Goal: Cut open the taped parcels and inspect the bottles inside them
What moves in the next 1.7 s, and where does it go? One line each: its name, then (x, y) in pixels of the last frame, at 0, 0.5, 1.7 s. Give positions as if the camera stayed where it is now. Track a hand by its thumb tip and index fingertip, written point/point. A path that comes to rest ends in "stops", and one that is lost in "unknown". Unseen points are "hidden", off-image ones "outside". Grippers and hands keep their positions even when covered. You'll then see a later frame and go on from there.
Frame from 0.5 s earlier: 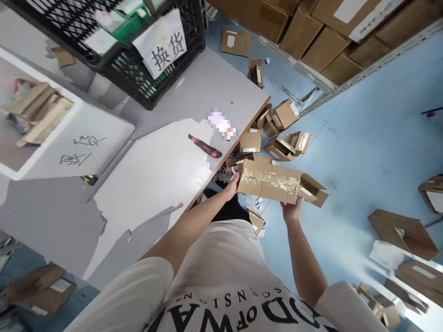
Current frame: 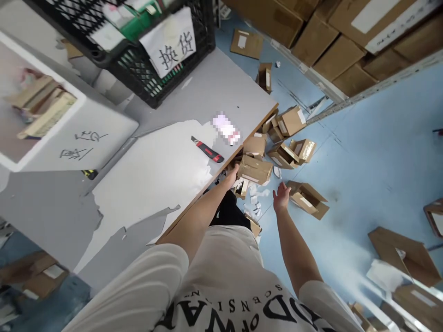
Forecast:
right hand: (291, 188)/(283, 180) (243, 154)/(245, 138) outside

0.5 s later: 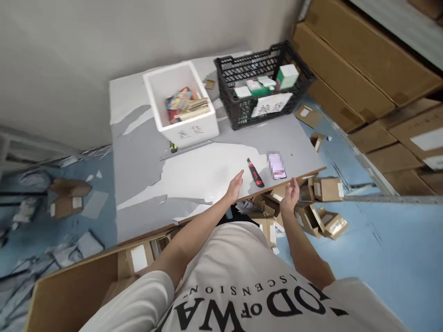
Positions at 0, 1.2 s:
left hand: (240, 178)/(243, 171) outside
right hand: (290, 189)/(294, 179) (118, 288)/(108, 265)

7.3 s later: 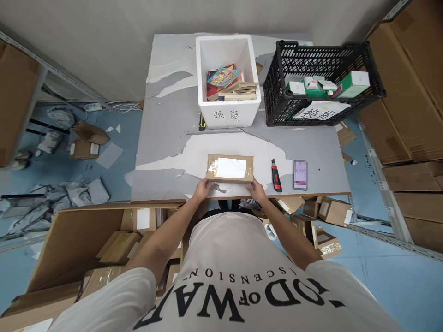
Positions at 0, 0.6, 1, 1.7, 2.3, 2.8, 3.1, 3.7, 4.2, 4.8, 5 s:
left hand: (215, 182)/(214, 179) (212, 174)/(213, 174) (207, 176)/(209, 175) (210, 184)/(210, 179) (212, 171)/(211, 177) (213, 187)/(213, 180) (211, 180)/(212, 179) (211, 170)/(211, 178) (216, 190)/(215, 183) (211, 170)/(211, 174) (216, 175)/(213, 174)
right hand: (246, 186)/(249, 174) (252, 170)/(250, 176) (254, 171)/(251, 172) (251, 181)/(249, 182) (250, 169)/(255, 182) (253, 185)/(253, 173) (251, 178)/(249, 178) (249, 169)/(249, 177) (251, 190)/(251, 176) (252, 171)/(251, 178) (251, 171)/(250, 177)

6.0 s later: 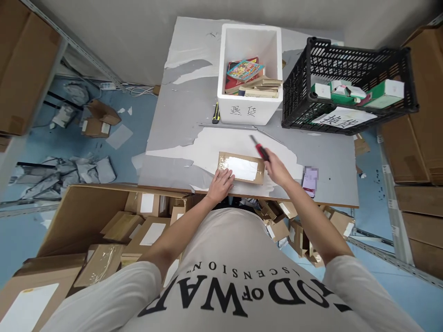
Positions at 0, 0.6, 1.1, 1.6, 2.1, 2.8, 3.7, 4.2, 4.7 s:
red and black utility knife: (261, 150) (232, 165) (275, 172) (286, 178) (276, 181) (288, 199) (275, 150) (260, 137) (269, 183)
left hand: (231, 185)/(234, 176) (231, 184)/(236, 176) (229, 183)/(236, 175) (236, 183)/(235, 167) (238, 183)/(238, 156) (240, 181)/(238, 153) (221, 168)/(220, 165) (229, 186)/(228, 181) (233, 138)/(234, 135)
right hand: (259, 165)/(254, 151) (246, 169)/(229, 164) (287, 177)/(267, 171) (291, 184)/(288, 174) (276, 188)/(275, 179) (288, 205)/(287, 195) (273, 151)/(274, 152) (258, 139)/(260, 140) (269, 187)/(268, 185)

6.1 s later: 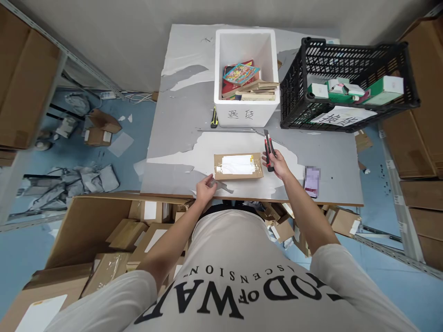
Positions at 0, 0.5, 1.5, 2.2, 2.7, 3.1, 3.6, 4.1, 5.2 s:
red and black utility knife: (269, 150) (275, 174) (278, 186) (288, 180) (277, 176) (272, 182) stops
left hand: (218, 182)/(213, 173) (235, 185)/(227, 155) (235, 185)/(228, 159) (235, 180)/(228, 157) (240, 194)/(238, 177) (237, 197)/(238, 180) (236, 196)/(237, 178) (219, 182)/(220, 160) (233, 180)/(226, 173)
right hand: (270, 153)/(269, 154) (274, 180)/(276, 170) (281, 194)/(277, 182) (286, 190)/(290, 179) (275, 182)/(281, 172) (253, 162)/(250, 156) (252, 147)/(253, 143) (250, 180)/(247, 176) unknown

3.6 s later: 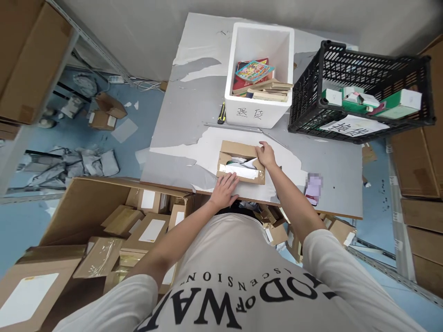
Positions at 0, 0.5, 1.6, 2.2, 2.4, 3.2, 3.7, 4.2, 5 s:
crumpled white packing paper: (239, 163) (239, 163) (239, 163) (239, 163) (239, 163) (241, 170) (238, 167) (176, 159) (202, 152)
left hand: (236, 195)/(239, 178) (221, 179)/(223, 157) (235, 178)/(229, 171) (229, 185)/(219, 155) (228, 174)/(222, 154) (234, 162)/(237, 163) (235, 158)/(237, 158) (175, 151)/(173, 150) (190, 152)/(186, 143)
right hand: (257, 148)/(259, 144) (253, 180)/(250, 176) unknown

